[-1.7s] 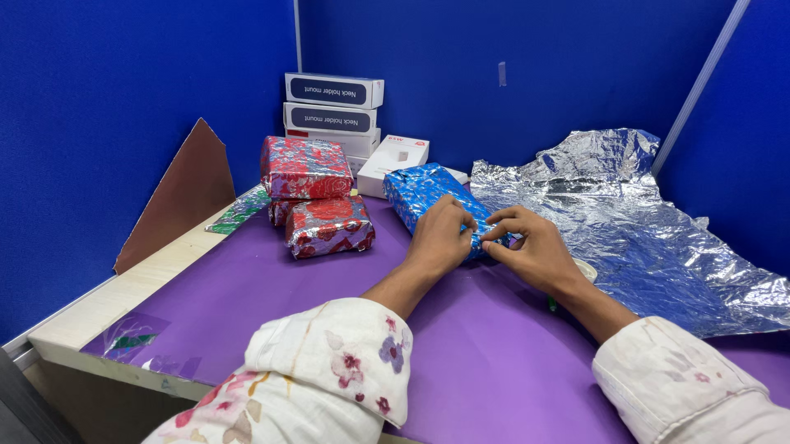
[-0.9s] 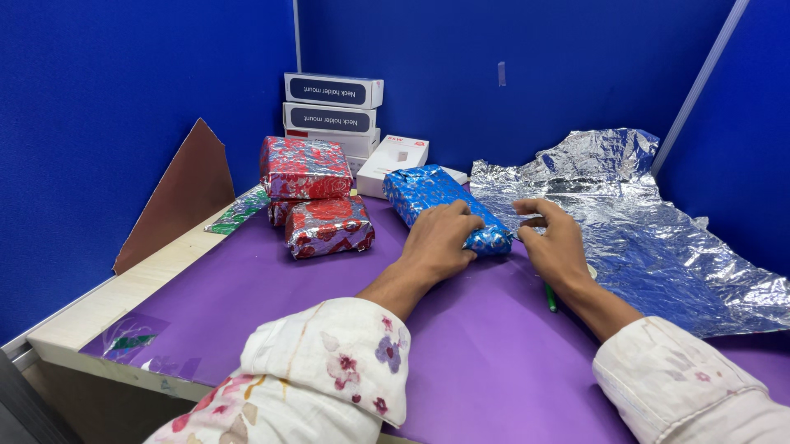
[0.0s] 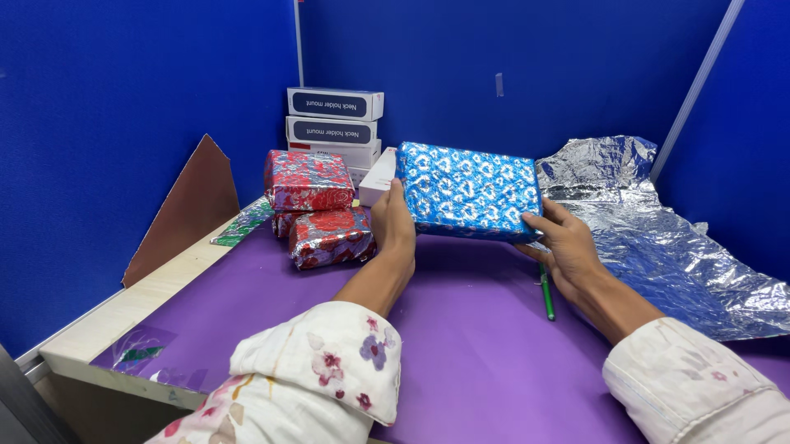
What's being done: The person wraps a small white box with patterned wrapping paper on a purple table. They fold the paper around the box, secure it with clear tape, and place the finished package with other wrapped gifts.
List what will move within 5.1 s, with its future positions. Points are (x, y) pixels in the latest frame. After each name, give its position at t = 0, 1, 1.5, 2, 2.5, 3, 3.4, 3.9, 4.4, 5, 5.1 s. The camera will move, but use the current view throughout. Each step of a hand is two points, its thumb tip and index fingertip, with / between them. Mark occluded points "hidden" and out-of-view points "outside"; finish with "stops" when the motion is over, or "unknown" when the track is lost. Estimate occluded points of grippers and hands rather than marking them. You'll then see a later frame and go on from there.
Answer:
blue heart-patterned wrapped gift: (469, 191) (380, 202) (337, 231) (294, 239) (330, 227) stops
foil wrapping sheet, green with red hearts: (642, 247) (642, 247) (642, 247) (642, 247) (642, 247) (642, 247) (642, 247) (622, 224) (561, 218) (525, 211) (525, 212)
roll of clear tape: (588, 276) (588, 276) (588, 276) (588, 276) hidden hidden hidden (552, 266) (538, 269) (526, 264) (530, 264)
green pen: (546, 292) (546, 292) (546, 292) (546, 292) (546, 292) (568, 298) (526, 268) (537, 268) (522, 276) (563, 282) (564, 282)
dark red patterned wrapped gift: (332, 237) (252, 226) (247, 217) stops
left hand: (394, 174)/(408, 185) (340, 204)/(293, 184) (277, 204)/(273, 215) (345, 232)/(326, 231) (364, 212)/(356, 215) (475, 250)/(482, 226) (501, 250)/(523, 220) (508, 251)/(523, 223) (493, 229)/(485, 206) (479, 247)/(471, 242) (477, 247)/(469, 242)
right hand: (524, 217)/(523, 200) (446, 194)/(447, 194) (391, 217)/(403, 209) (361, 227)/(363, 211) (468, 254)/(496, 246) (516, 280)/(506, 258) (535, 279)/(527, 269) (537, 283)/(537, 270) (521, 291)/(520, 276) (522, 259)/(525, 257) (523, 261)/(528, 258)

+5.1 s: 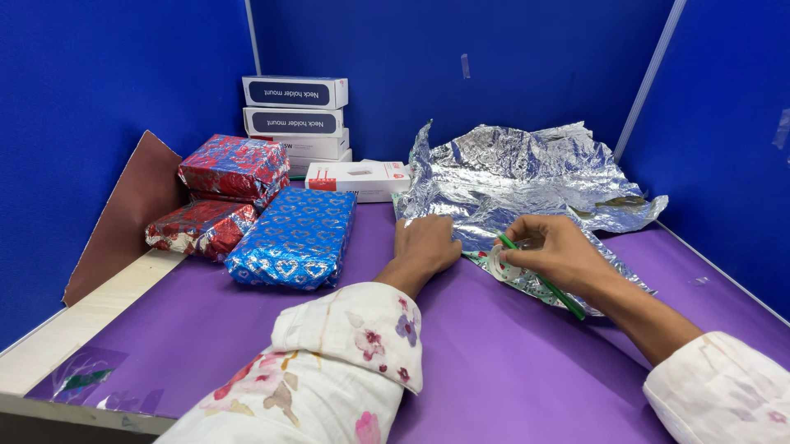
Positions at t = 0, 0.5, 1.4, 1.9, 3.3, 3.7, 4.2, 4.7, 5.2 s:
small white box with red print: (357, 179) (357, 179) (357, 179) (360, 174) (446, 104) (493, 229) (475, 229) (488, 237) (472, 211)
foil wrapping sheet, green with red hearts: (500, 207) (499, 211) (501, 226) (509, 219) (505, 215) (466, 196) stops
roll of clear tape: (507, 260) (547, 230) (612, 262) (612, 262) (612, 262) hidden hidden hidden hidden
green pen: (543, 277) (577, 253) (655, 284) stops
left hand: (454, 244)/(445, 239) (443, 238)/(442, 228) (432, 211)/(427, 195) (403, 212)/(395, 170) (425, 164)/(395, 96) (453, 253)/(459, 210) (432, 247)/(437, 212) (463, 259)/(461, 214) (477, 334)/(469, 280)
right hand: (500, 257)/(505, 254) (551, 217)/(558, 213) (492, 273)/(492, 248) (503, 268)/(497, 237) (493, 266)/(493, 240) (546, 215)/(546, 223) (548, 267)/(551, 233) (561, 240)/(553, 212) (552, 237)/(544, 228)

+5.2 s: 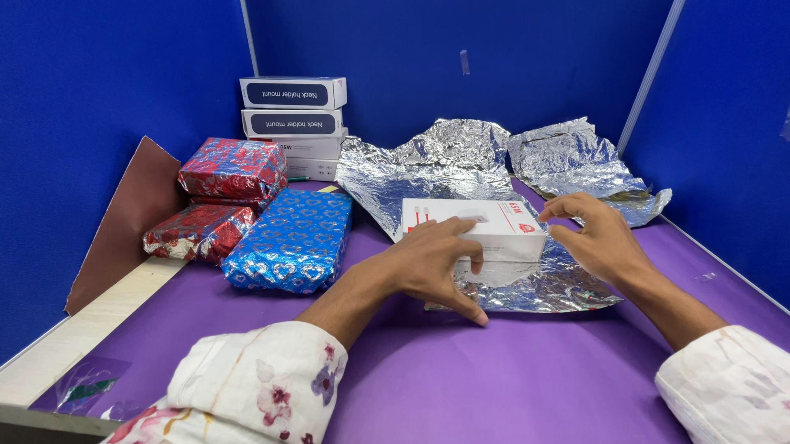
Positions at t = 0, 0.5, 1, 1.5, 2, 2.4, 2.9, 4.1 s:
foil wrapping sheet, green with red hearts: (454, 189) (456, 190) (462, 198) (462, 200) (459, 191) (455, 186) (459, 178) (444, 175)
roll of clear tape: hidden hidden hidden hidden (607, 243) (589, 246) (547, 187) (508, 202)
left hand: (476, 328)/(468, 274) (469, 250)/(460, 242) (457, 227)/(437, 205) (429, 226)/(433, 186) (449, 226)/(442, 220) (457, 219)/(438, 215) (485, 204)/(490, 182) (499, 193)/(500, 189)
right hand: (552, 229)/(543, 221) (540, 217)/(524, 227) (549, 215)/(553, 217) (533, 218)/(548, 203) (598, 254)/(609, 233) (575, 241)/(586, 234) (550, 206)/(554, 182) (507, 222)/(503, 216)

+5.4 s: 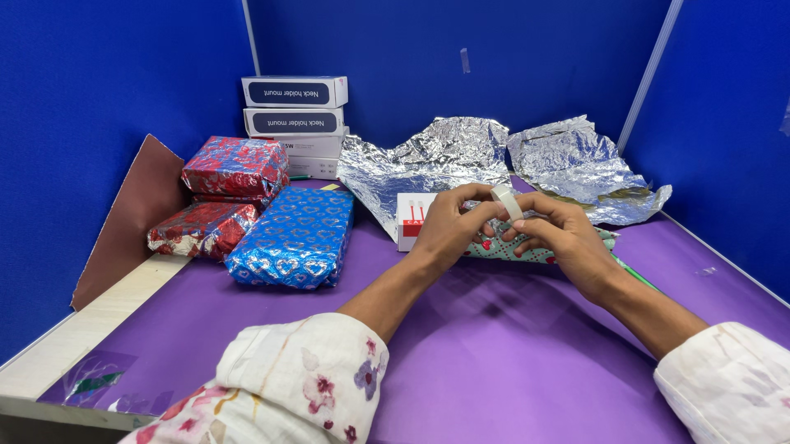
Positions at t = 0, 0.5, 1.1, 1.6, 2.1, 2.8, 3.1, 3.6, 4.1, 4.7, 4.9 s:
roll of clear tape: (506, 205) (507, 205) (512, 218) (502, 216) (508, 215) (499, 211) (505, 211) (508, 239) stops
left hand: (502, 207)/(505, 199) (504, 199)/(496, 184) (509, 201)/(503, 215) (488, 191)/(500, 229) (495, 204)/(499, 200) (488, 211)/(492, 206) (495, 212)/(497, 188) (508, 226)/(503, 232) (510, 226)/(497, 235) (507, 226)/(489, 235) (506, 230)/(491, 237)
right hand: (518, 221)/(501, 218) (512, 220)/(496, 215) (520, 224)/(501, 232) (518, 233)/(498, 234) (516, 234)/(498, 231) (514, 221)/(497, 227) (515, 222)/(502, 229) (521, 223)/(500, 233) (524, 226)/(526, 245) (522, 234)/(491, 242) (522, 233)/(491, 241)

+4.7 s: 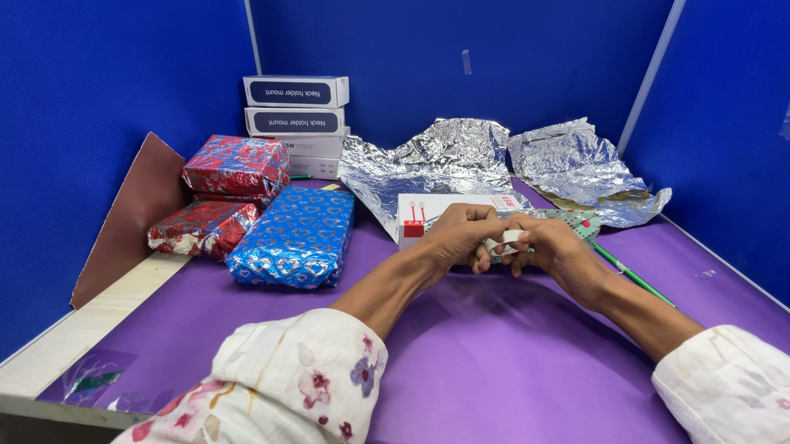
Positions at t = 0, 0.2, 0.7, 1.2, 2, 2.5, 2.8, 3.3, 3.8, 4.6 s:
roll of clear tape: (507, 242) (508, 241) (509, 241) (510, 241) (505, 238) (498, 243) (489, 250) (492, 250) (487, 237) (481, 240)
green pen: (632, 273) (632, 273) (632, 273) (632, 273) (632, 273) (632, 273) (629, 272) (593, 216) (561, 218) (530, 247)
left hand: (509, 226)/(491, 236) (507, 231)/(492, 238) (505, 233)/(496, 239) (497, 236)/(498, 237) (497, 205)/(490, 209) (496, 212)/(489, 193) (486, 216)/(486, 212) (491, 224)/(497, 211) (476, 209)/(486, 191) (478, 212)/(482, 179)
right hand: (523, 235)/(492, 242) (523, 234)/(492, 242) (528, 231)/(496, 241) (529, 230)/(519, 249) (503, 227)/(500, 245) (534, 199)/(516, 266) (605, 241)/(612, 239) (598, 182)/(582, 180) (515, 210)/(512, 205) (494, 236)/(498, 228)

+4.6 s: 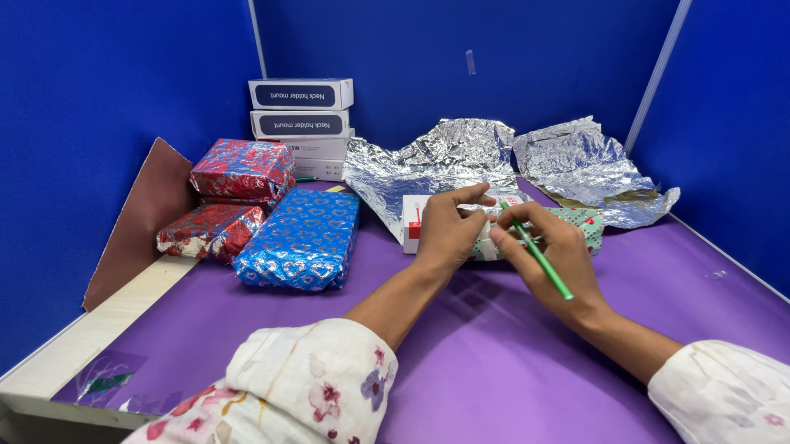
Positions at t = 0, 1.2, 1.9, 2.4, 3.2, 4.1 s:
roll of clear tape: (486, 242) (485, 253) (484, 252) (484, 251) (491, 253) (488, 259)
green pen: (536, 250) (554, 234) (553, 238) (582, 235) (559, 247) (539, 255)
left hand: (483, 214)/(487, 180) (488, 223)/(501, 216) (502, 231)/(511, 229) (483, 224)/(503, 199) (494, 223)/(509, 202) (495, 226)/(507, 210)
right hand: (499, 237)/(503, 230) (513, 217)/(520, 200) (522, 211)/(526, 209) (540, 200)/(527, 195) (518, 228)/(517, 225) (501, 230)/(506, 234)

